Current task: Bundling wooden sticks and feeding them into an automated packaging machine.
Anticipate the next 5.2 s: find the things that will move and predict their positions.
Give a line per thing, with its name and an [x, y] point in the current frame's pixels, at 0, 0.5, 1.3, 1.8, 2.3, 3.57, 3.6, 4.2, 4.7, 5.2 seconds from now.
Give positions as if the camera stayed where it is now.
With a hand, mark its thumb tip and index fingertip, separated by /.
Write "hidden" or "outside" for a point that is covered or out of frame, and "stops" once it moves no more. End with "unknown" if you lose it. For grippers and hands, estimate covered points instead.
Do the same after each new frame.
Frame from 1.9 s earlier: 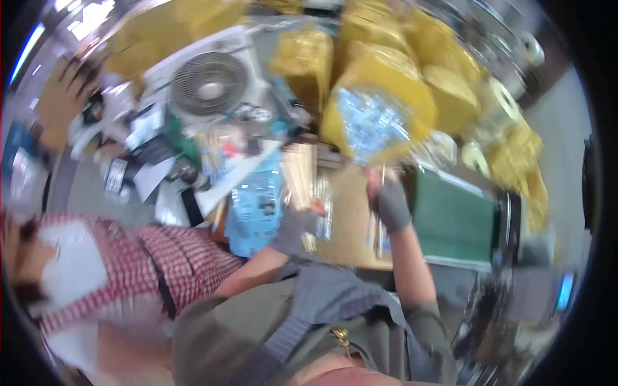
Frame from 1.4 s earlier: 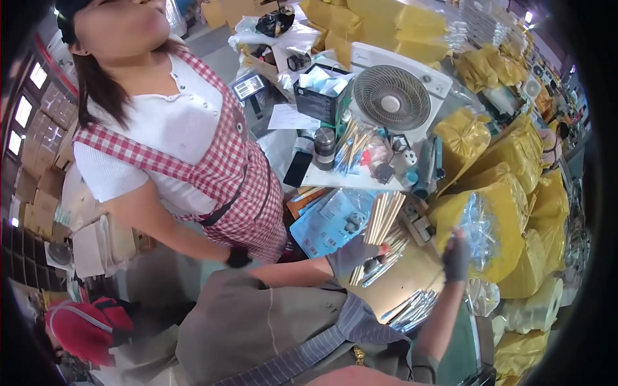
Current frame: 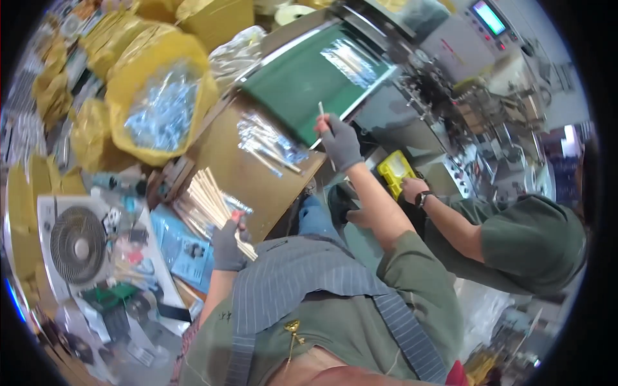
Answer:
bundle of bare wooden chopsticks: [218, 208] [251, 167] [255, 162] [207, 206] [229, 203] [269, 188] [269, 187] [258, 179] [251, 179] [207, 209]
single wooden chopstick: [326, 135] [308, 139] hidden hidden hidden hidden hidden hidden hidden hidden
bunch of wrapped chopsticks: [270, 143] [270, 143] [269, 156] [227, 202] [244, 206] [289, 203] [289, 204] [284, 195] [277, 198] [222, 205]
left hand: [238, 210]/[243, 214] [263, 159]/[265, 164] [261, 154]/[263, 153] [218, 197]/[215, 194] [240, 199]/[236, 196] [278, 191]/[283, 191] [278, 191]/[283, 191] [269, 180]/[275, 181] [260, 180]/[263, 180] [216, 201]/[215, 198]
right hand: [325, 123]/[323, 123] [309, 140]/[312, 142] [267, 151]/[266, 157] [224, 190]/[228, 195] [247, 192]/[245, 198] [280, 182]/[281, 189] [280, 182]/[281, 189] [278, 172]/[276, 180] [261, 172]/[261, 179] [218, 193]/[216, 200]

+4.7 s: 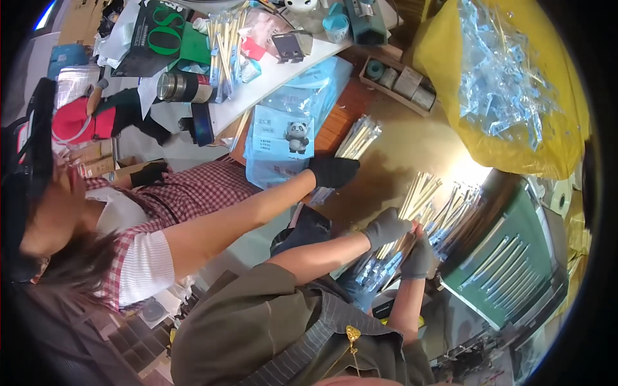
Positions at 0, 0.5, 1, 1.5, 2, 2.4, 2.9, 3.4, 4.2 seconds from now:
bundle of bare wooden chopsticks: [411, 206] [363, 146] [318, 138] [353, 217] [363, 251] [438, 280] [432, 299] [440, 320] [444, 301]
single wooden chopstick: hidden hidden [384, 172] [397, 228] [414, 268] [426, 324] [430, 321] [446, 333] [420, 335]
bunch of wrapped chopsticks: [390, 249] [373, 171] [355, 136] stops
left hand: [412, 224]/[410, 222] [378, 163]/[381, 156] [332, 153]/[335, 147] [357, 251]/[369, 241] [354, 288]/[357, 278] [423, 294]/[398, 299] [422, 310]/[409, 311] [431, 331]/[419, 332] [430, 314]/[415, 313]
right hand: [422, 225]/[413, 225] [389, 162]/[378, 160] [392, 147]/[386, 150] [374, 212]/[368, 204] [393, 275]/[393, 250] [418, 330]/[418, 313] [426, 326]/[427, 320] [445, 336]/[438, 334] [417, 339]/[411, 335]

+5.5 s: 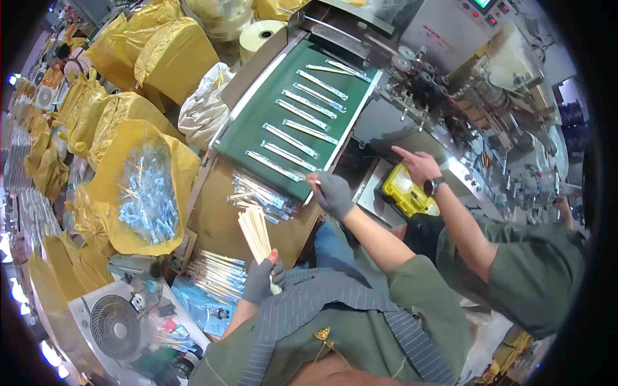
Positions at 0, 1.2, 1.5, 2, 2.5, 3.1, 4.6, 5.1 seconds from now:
bundle of bare wooden chopsticks: [260, 245] [290, 220] [289, 225] [299, 237] [265, 261] [270, 248] [335, 139] [383, 101]
single wooden chopstick: [318, 182] [357, 205] [351, 211] [323, 217] [295, 222] [332, 228] hidden hidden
left hand: [273, 251]/[274, 264] [303, 228]/[297, 245] [302, 233]/[297, 249] [312, 251]/[310, 258] [281, 266]/[283, 278] [286, 257]/[286, 270] [347, 149]/[348, 152] [402, 116]/[394, 119]
right hand: [314, 183]/[313, 178] [356, 210]/[358, 206] [350, 217]/[350, 212] [316, 225]/[315, 216] [299, 231]/[304, 228] [334, 234]/[339, 233] [561, 80]/[560, 83] [403, 120]/[392, 118]

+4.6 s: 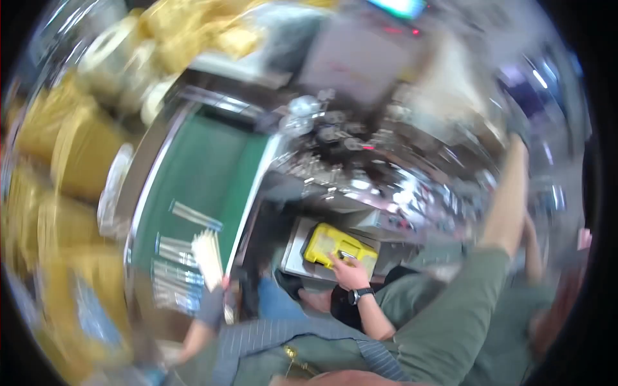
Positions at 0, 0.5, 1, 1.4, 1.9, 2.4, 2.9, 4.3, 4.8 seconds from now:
bundle of bare wooden chopsticks: [211, 268] [232, 247] hidden hidden hidden hidden hidden hidden hidden
bunch of wrapped chopsticks: [177, 288] [177, 288] [177, 288] [177, 288] [177, 288] [175, 305] [182, 309] outside outside
left hand: [226, 276]/[230, 276] [256, 264]/[252, 262] [228, 277]/[222, 273] [204, 338]/[210, 343] [204, 342]/[211, 348] [185, 328]/[192, 331] [173, 307]/[179, 305] outside outside
right hand: [496, 83]/[494, 85] [274, 233]/[267, 223] [341, 273]/[346, 267] [315, 236]/[304, 222] [179, 321]/[164, 286] [183, 314]/[170, 289] [177, 317]/[172, 295] outside outside

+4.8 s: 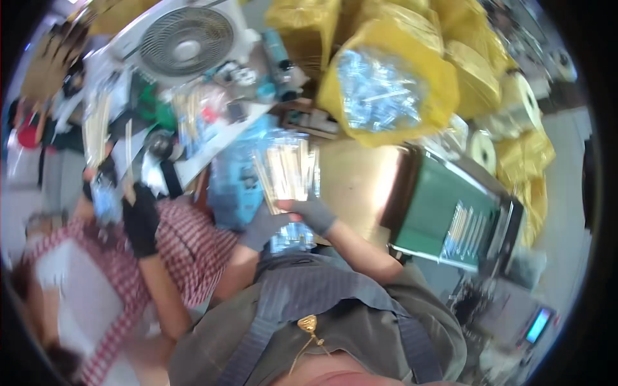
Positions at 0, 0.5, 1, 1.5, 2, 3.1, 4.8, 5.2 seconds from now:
bunch of wrapped chopsticks: [290, 193] [208, 117] [211, 111] [204, 104] [195, 110] [195, 110] hidden hidden
left hand: [296, 216]/[293, 192] [213, 126]/[205, 112] [203, 118]/[192, 104] [229, 128]/[221, 113] [334, 199]/[341, 186] [344, 214]/[340, 202] unknown
right hand: [282, 204]/[278, 189] [201, 118]/[205, 120] [202, 101]/[217, 95] [268, 210]/[269, 210] [342, 251]/[340, 250] [457, 304]/[430, 306] [383, 362]/[385, 368] outside

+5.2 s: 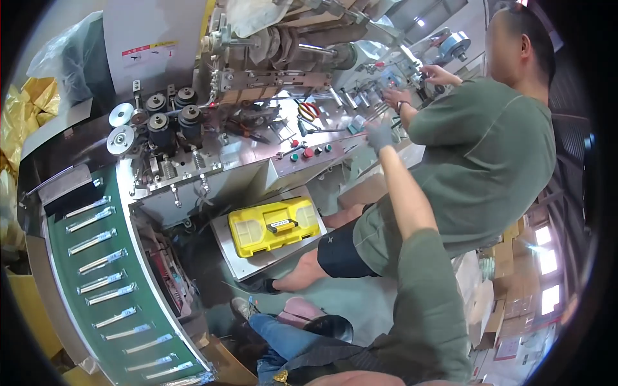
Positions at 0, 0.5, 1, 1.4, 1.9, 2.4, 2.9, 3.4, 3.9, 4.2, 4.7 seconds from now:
right hand: [367, 124]/[383, 112] [378, 101]/[386, 92] [363, 93]/[367, 86] [280, 285]/[275, 265] outside unknown

